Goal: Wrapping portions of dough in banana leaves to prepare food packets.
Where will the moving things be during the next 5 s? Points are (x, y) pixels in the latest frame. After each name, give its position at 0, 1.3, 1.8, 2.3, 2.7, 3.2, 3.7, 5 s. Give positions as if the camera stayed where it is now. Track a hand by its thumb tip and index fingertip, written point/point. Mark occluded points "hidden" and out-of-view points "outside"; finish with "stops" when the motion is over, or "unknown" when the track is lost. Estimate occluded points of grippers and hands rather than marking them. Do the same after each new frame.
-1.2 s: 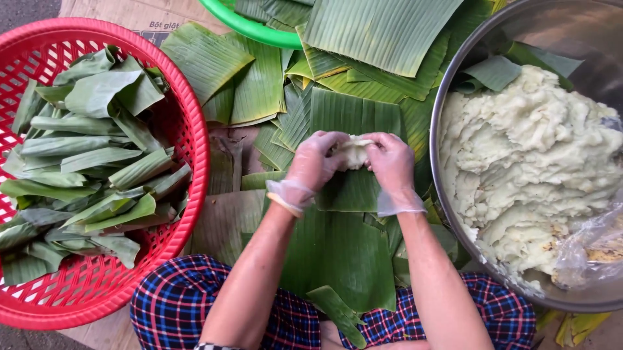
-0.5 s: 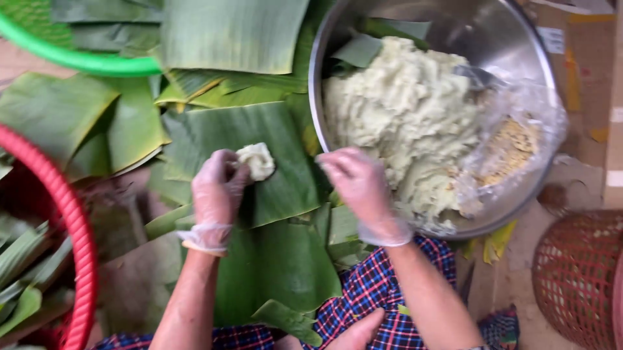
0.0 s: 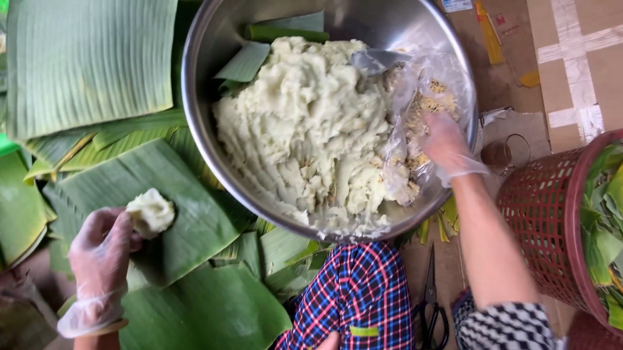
small portion of white dough: (150, 213) (135, 214) (119, 214) (135, 210) (142, 209) stops
left hand: (127, 218)/(129, 214) (121, 229)/(107, 209) (147, 219)/(124, 201) (139, 220)/(119, 199) (134, 218)/(133, 207) (29, 242)/(24, 229) (82, 249)/(69, 239) (117, 237)/(93, 217)
right hand: (422, 137)/(424, 106) (414, 101)/(410, 89) (129, 207)/(115, 203) (156, 205)/(135, 194) (143, 196)/(129, 197) (85, 211)/(76, 170) (154, 189)/(149, 161) (117, 211)/(111, 172)

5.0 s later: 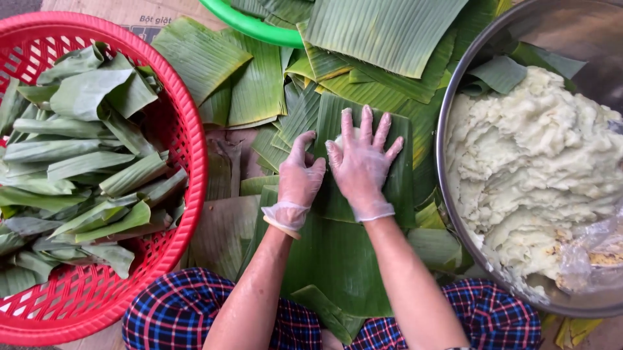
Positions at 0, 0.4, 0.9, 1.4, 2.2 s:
dark green banana leaf square: (364, 160) (364, 160) (367, 161) (377, 169) (377, 174)
left hand: (322, 163)/(315, 137) (316, 161)/(308, 135) (330, 169)/(329, 143) (378, 149)/(371, 113) (374, 117)/(374, 111)
right hand: (331, 143)/(347, 111) (352, 134)/(360, 103) (394, 193)/(417, 158) (390, 194)/(413, 165) (404, 206)/(402, 186)

